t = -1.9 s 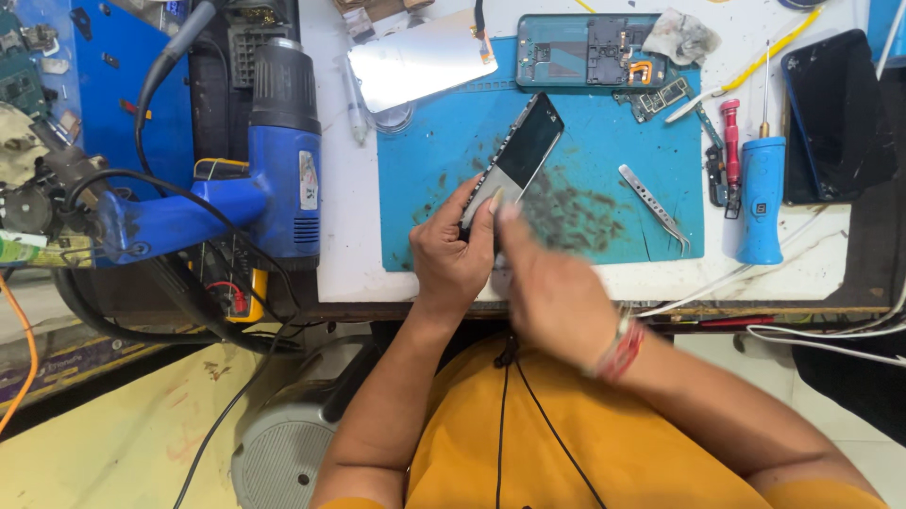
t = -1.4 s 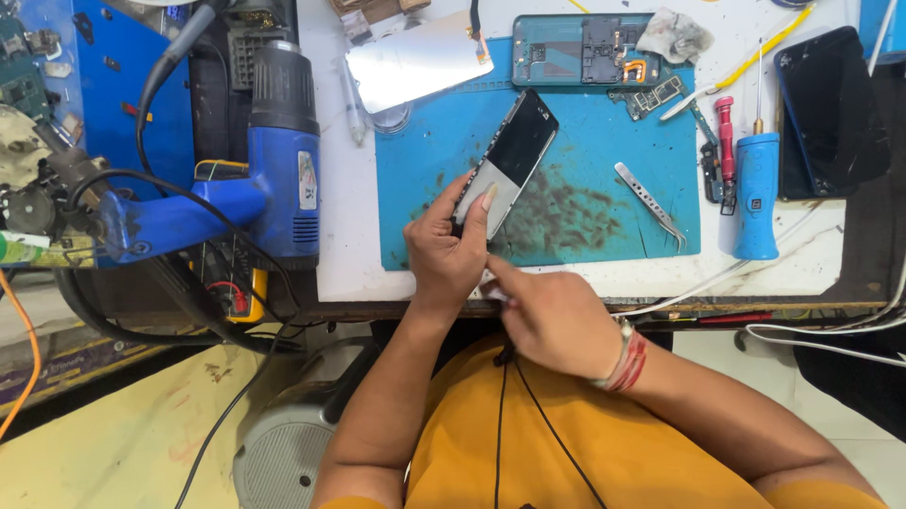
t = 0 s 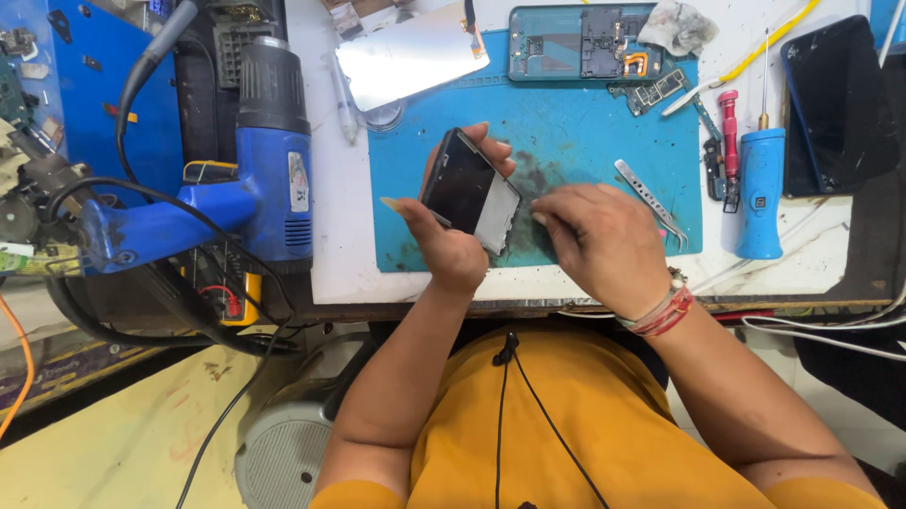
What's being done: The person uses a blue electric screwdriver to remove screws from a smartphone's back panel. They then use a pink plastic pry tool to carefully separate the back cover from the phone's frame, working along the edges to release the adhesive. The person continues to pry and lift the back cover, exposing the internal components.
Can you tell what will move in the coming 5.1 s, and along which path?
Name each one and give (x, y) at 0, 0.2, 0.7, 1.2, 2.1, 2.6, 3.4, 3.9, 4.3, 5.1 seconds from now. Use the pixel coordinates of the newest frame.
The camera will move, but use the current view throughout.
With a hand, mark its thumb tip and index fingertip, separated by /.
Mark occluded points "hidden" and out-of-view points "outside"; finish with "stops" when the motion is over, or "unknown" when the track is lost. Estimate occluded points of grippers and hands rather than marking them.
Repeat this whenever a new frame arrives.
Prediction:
black and gray smartphone frame: (471, 191) (480, 194) (481, 194) (477, 197) (487, 207) (477, 211) (501, 200) (500, 162) (503, 170) (509, 172)
pink pry tool: hidden (656, 227) (647, 245) (648, 247) (650, 249) (637, 223) (616, 178) hidden hidden hidden
left hand: (392, 207)/(477, 137) (414, 208)/(491, 146) (423, 212)/(496, 156) (409, 209)/(484, 155) (432, 231)/(498, 167) (405, 219)/(481, 167) (394, 226)/(455, 165) (481, 195)/(475, 170) (488, 203)/(485, 181) (492, 208)/(489, 185)
right hand: (543, 220)/(540, 207) (540, 216)/(531, 203) (532, 231)/(525, 221) (537, 210)/(534, 197) (530, 233)/(529, 227) (530, 249)/(531, 231) (567, 179)/(562, 156) (604, 123)/(603, 77) (564, 154)/(565, 141) (543, 196)/(538, 189)

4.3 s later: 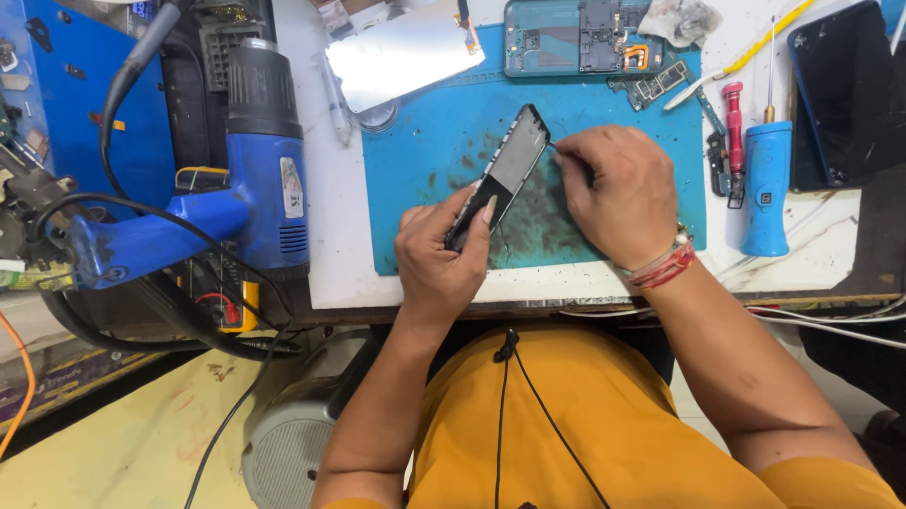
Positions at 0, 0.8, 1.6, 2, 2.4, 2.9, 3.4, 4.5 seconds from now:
black and gray smartphone frame: (500, 177) (506, 179) (514, 176) (512, 176) (513, 178) (512, 177) (509, 178) (452, 176)
pink pry tool: hidden hidden (675, 200) (653, 222) (602, 285) (681, 181) (637, 247) hidden
left hand: (485, 211)/(482, 189) (489, 216)/(486, 192) (496, 214)/(492, 188) (495, 216)/(492, 187) (493, 218)/(492, 194) (494, 216)/(492, 188) (494, 216)/(492, 188) (461, 177)/(479, 119)
right hand: (563, 159)/(564, 146) (542, 203)/(537, 196) (564, 145)/(562, 139) (546, 182)/(534, 174) (504, 272)/(499, 264) (562, 144)/(561, 140) (532, 216)/(521, 195) (563, 159)/(565, 101)

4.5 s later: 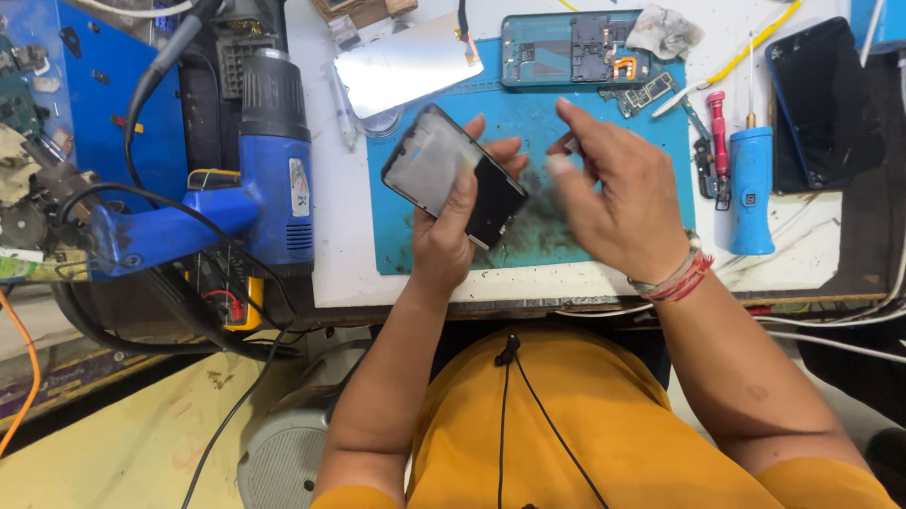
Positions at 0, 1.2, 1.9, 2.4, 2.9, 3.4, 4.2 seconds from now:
left hand: (463, 176)/(479, 125) (414, 213)/(482, 136) (419, 227)/(482, 144) (404, 210)/(469, 137) (408, 212)/(471, 136) (414, 218)/(478, 141) (425, 224)/(478, 144)
right hand: (558, 159)/(559, 106) (520, 233)/(516, 226) (509, 263)/(503, 253) (518, 208)/(515, 198) (516, 210)/(515, 197) (514, 217)/(512, 206) (513, 226)/(510, 214)

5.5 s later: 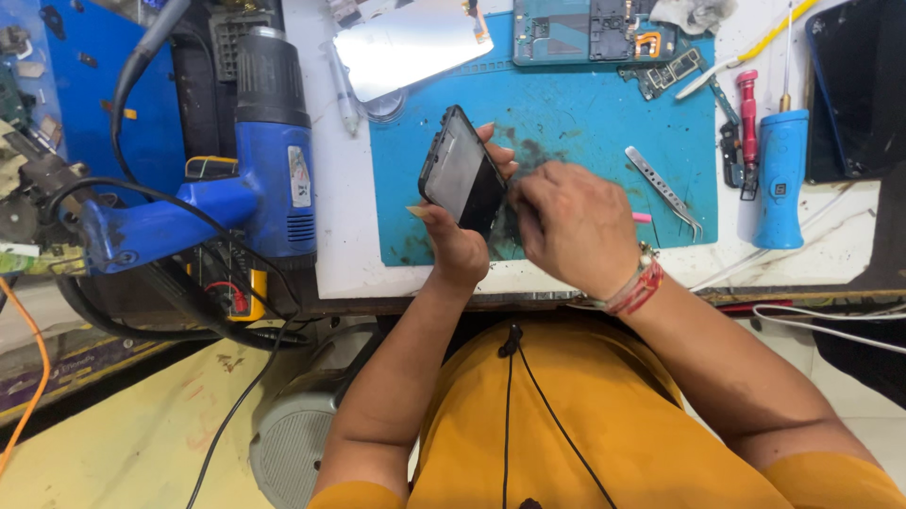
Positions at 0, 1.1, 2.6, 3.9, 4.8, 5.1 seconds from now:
pink pry tool: (640, 218) (640, 220) (641, 229) (627, 254) (628, 267) (628, 269)
right hand: (519, 206)/(520, 203) (524, 200)/(522, 191) (517, 216)/(518, 213) (515, 242)/(508, 231) (509, 253)/(504, 240) (511, 254)/(507, 242)

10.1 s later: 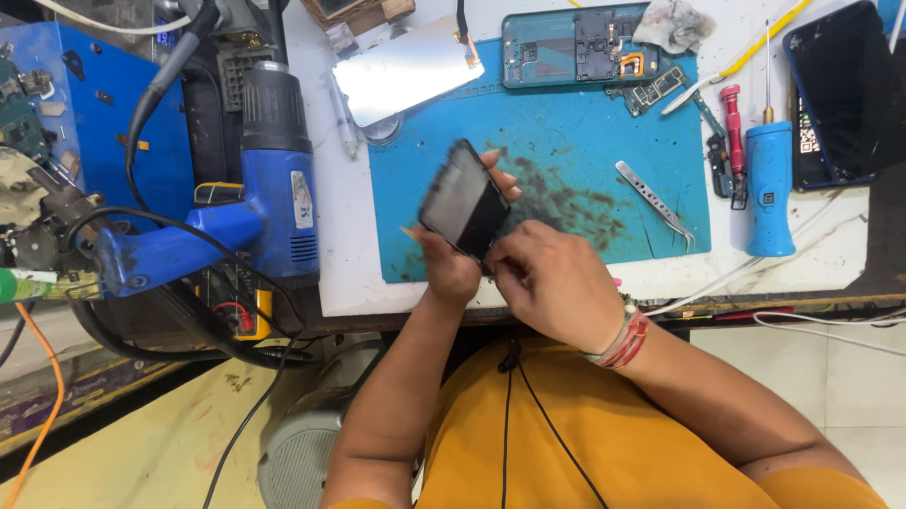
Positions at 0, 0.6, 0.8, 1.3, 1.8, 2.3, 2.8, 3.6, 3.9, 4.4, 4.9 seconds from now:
black and gray smartphone frame: (464, 201) (453, 196) (450, 197) (457, 183) (464, 187) (472, 190) (473, 189) (468, 184) (475, 190) (466, 174) (467, 184)
pink pry tool: (617, 281) (592, 229) (582, 210) (556, 156) (569, 193) hidden hidden hidden hidden hidden hidden
left hand: (412, 239)/(487, 162) (404, 195)/(465, 161) (407, 195)/(463, 160) (402, 183)/(472, 159) (395, 173)/(500, 154) (411, 182)/(473, 150) (414, 184)/(475, 150) (424, 192)/(486, 163) (430, 194)/(477, 157) (422, 193)/(495, 168) (421, 185)/(457, 146)
right hand: (502, 268)/(497, 261) (456, 184)/(440, 171) (451, 180)/(435, 167) (466, 212)/(438, 201) (512, 274)/(481, 267) (484, 132)/(494, 123) (488, 131)/(495, 123) (467, 149)/(470, 142) (488, 133)/(488, 126) (457, 179)/(447, 170) (459, 166)/(468, 150)

